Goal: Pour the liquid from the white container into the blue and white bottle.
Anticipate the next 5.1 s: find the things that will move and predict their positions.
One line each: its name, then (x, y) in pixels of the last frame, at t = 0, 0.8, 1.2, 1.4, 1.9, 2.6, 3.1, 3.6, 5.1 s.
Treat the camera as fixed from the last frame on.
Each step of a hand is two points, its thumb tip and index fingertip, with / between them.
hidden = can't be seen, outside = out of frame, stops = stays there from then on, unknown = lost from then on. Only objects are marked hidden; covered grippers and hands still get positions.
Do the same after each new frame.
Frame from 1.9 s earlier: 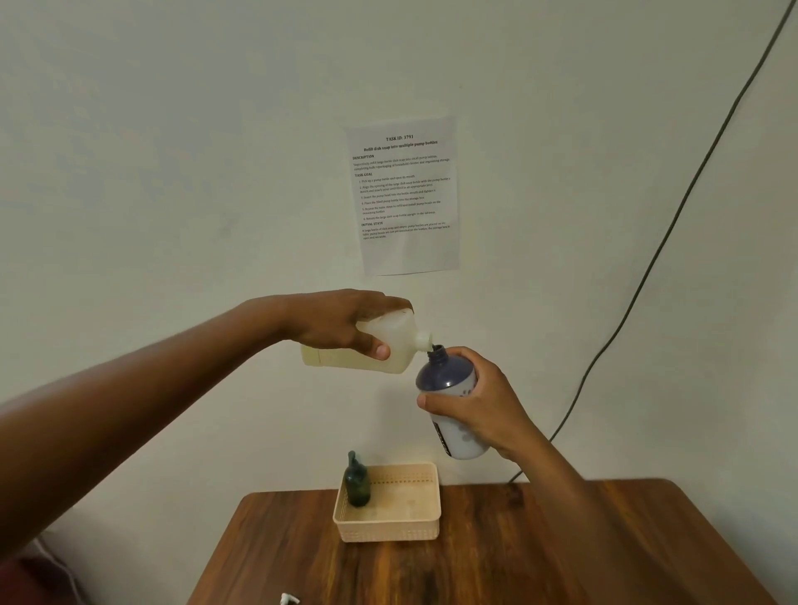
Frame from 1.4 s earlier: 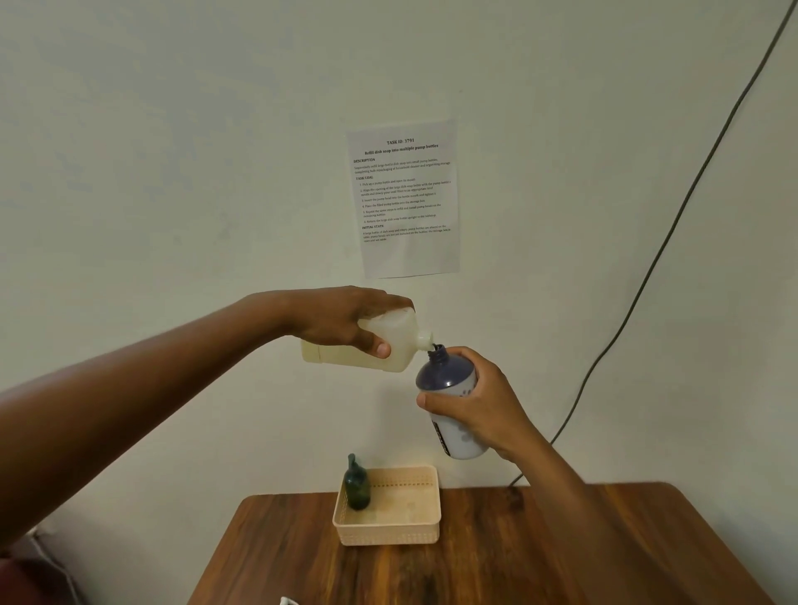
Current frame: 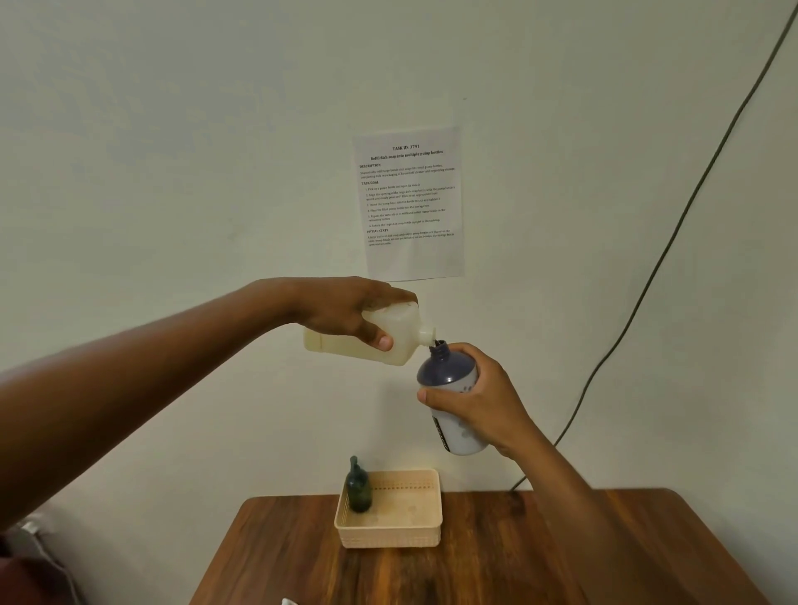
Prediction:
white translucent container: (369, 333) (366, 332) (365, 331) (365, 331) (366, 326) (368, 323) (368, 322) (369, 319) (330, 536)
blue and white bottle: (453, 400) (451, 400) (450, 400) (451, 400) (451, 400) (451, 398) (450, 400) (449, 399) (405, 488)
left hand: (392, 344)/(415, 302) (388, 342)/(412, 300) (387, 341)/(413, 299) (388, 341)/(413, 298) (388, 340)/(415, 295) (389, 338)/(417, 297) (388, 338)/(418, 298) (390, 336)/(420, 297) (322, 551)/(325, 504)
right hand: (423, 386)/(443, 352) (419, 388)/(439, 351) (419, 386)/(440, 351) (420, 386)/(441, 351) (420, 384)/(440, 350) (419, 384)/(441, 350) (420, 383)/(441, 349) (421, 381)/(442, 347) (376, 497)/(404, 446)

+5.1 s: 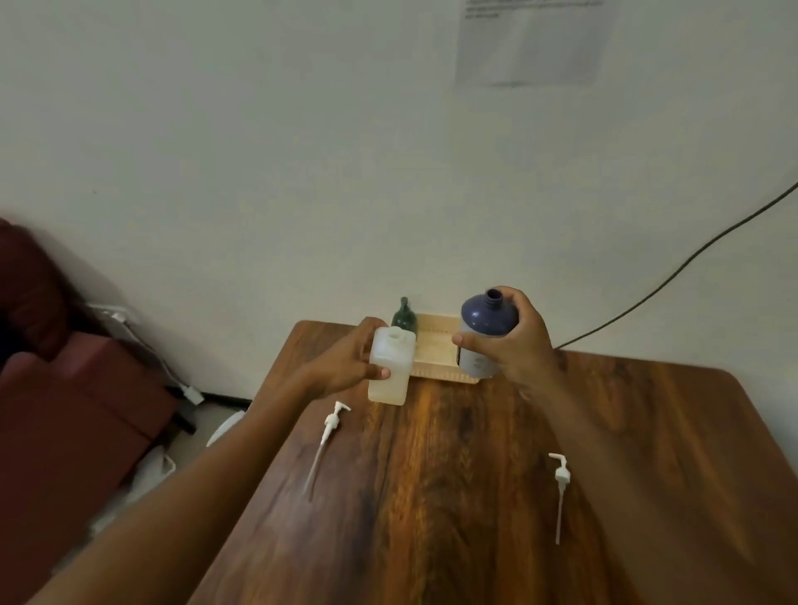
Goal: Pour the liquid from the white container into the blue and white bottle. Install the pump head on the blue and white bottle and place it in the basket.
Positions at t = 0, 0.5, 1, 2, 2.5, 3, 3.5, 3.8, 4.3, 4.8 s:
white translucent container: (390, 364) (365, 434) stops
blue and white bottle: (484, 333) (448, 366) (457, 368) (658, 438) (590, 405) (498, 281) (473, 222) (471, 221) (489, 207) (497, 212)
white pump head: (562, 475) (562, 475) (562, 475) (567, 483) (510, 436) (426, 229) outside outside (507, 77) (508, 95)
left hand: (385, 376)/(387, 336) (353, 448)/(359, 411) (363, 447)/(359, 398) (590, 473)/(579, 460) (525, 428)/(522, 417) (434, 237)/(436, 204) outside outside (511, 106)/(519, 16) (519, 122)/(525, 35)
right hand: (454, 338)/(486, 291) (421, 373)/(452, 331) (431, 373)/(463, 334) (625, 435)/(665, 406) (560, 403)/(591, 371) (467, 273)/(500, 233) (433, 209)/(473, 157) (431, 207)/(472, 155) (449, 179)/(495, 136) (452, 186)/(499, 142)

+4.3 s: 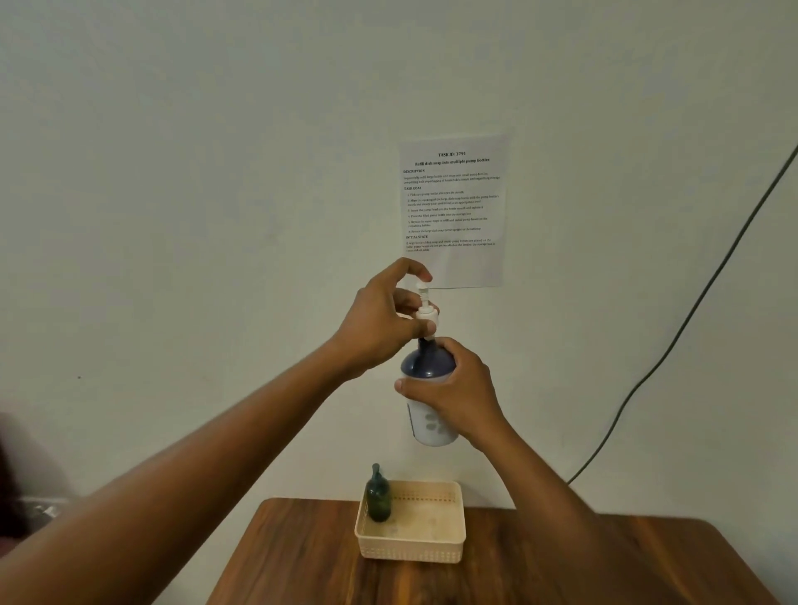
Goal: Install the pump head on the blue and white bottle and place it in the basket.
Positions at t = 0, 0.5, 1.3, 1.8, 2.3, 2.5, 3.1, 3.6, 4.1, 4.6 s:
blue and white bottle: (430, 393) (437, 396) (440, 392) (447, 392) (453, 390) (458, 389) (460, 407) (442, 408) (413, 438) (398, 479)
white pump head: (426, 314) (432, 322) (440, 332) (448, 332) (452, 329) (459, 332) (458, 342) (441, 360) (415, 411) (401, 464)
left hand: (432, 330)/(429, 282) (440, 337)/(435, 289) (444, 335)/(419, 277) (451, 343)/(429, 272) (461, 339)/(423, 268) (460, 338)/(425, 268) (454, 350)/(454, 290) (399, 364)/(375, 325) (378, 432)/(363, 396) (364, 480)/(349, 450)
right hand: (398, 374)/(429, 341) (400, 379)/(432, 344) (406, 373)/(433, 340) (414, 377)/(439, 343) (418, 373)/(444, 340) (426, 370)/(452, 336) (435, 388)/(438, 353) (415, 402)/(432, 367) (396, 445)/(411, 411) (388, 496)/(400, 462)

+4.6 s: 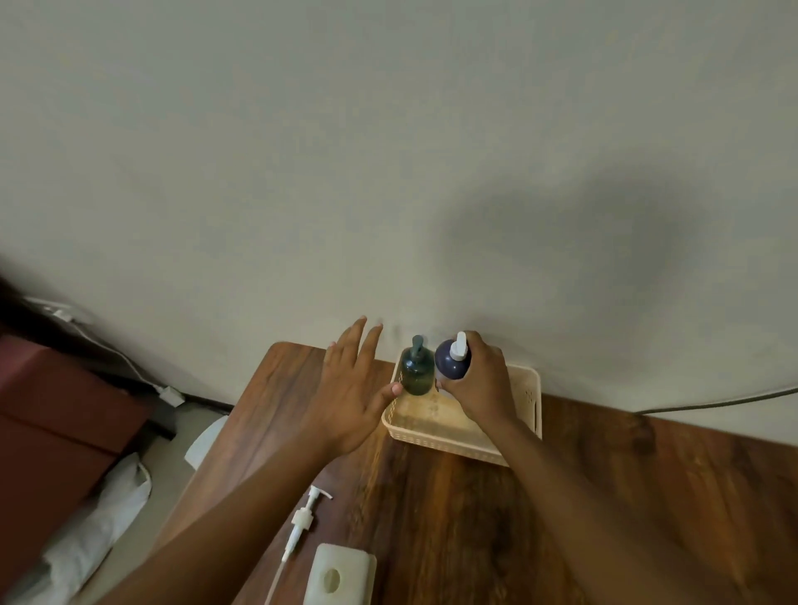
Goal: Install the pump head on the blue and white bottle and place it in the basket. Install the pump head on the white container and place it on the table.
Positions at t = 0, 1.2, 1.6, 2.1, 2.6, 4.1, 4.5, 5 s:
white translucent container: (339, 578) (339, 578) (335, 582) (350, 579) (451, 569) hidden hidden hidden
blue and white bottle: (451, 364) (453, 381) stops
white pump head: (302, 519) (302, 519) (302, 519) (304, 522) (353, 483) hidden hidden hidden
left hand: (399, 378)/(377, 323) (331, 463)/(310, 408) (314, 502)/(293, 454) (315, 522)/(319, 484) (367, 474)/(369, 468) unknown
right hand: (434, 384)/(457, 340) (343, 525)/(395, 422) outside/(339, 517) outside/(353, 535) (418, 589)/(465, 504) unknown

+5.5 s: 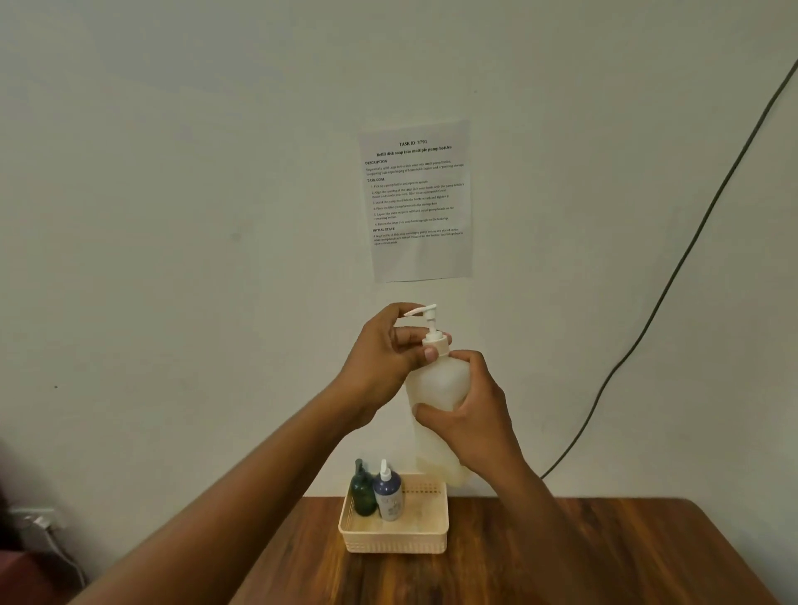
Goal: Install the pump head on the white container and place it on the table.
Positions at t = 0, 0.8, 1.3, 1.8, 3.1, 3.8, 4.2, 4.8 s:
white translucent container: (440, 417) (439, 402) (445, 406) (446, 408) (448, 398) (458, 424) (488, 427) (500, 453)
white pump head: (435, 341) (435, 320) (443, 325) (442, 328) (444, 313) (458, 341) (490, 365) (498, 417)
left hand: (435, 350)/(427, 314) (444, 321)/(432, 302) (438, 333)/(449, 318) (441, 332)/(447, 309) (455, 322)/(445, 290) (452, 347)/(454, 313) (440, 374)/(425, 339) (452, 429)/(436, 397)
right hand: (407, 403)/(449, 352) (407, 386)/(449, 337) (414, 387)/(455, 338) (414, 390)/(452, 335) (418, 383)/(455, 325) (438, 411)/(456, 354) (471, 418)/(489, 375) (491, 460)/(499, 422)

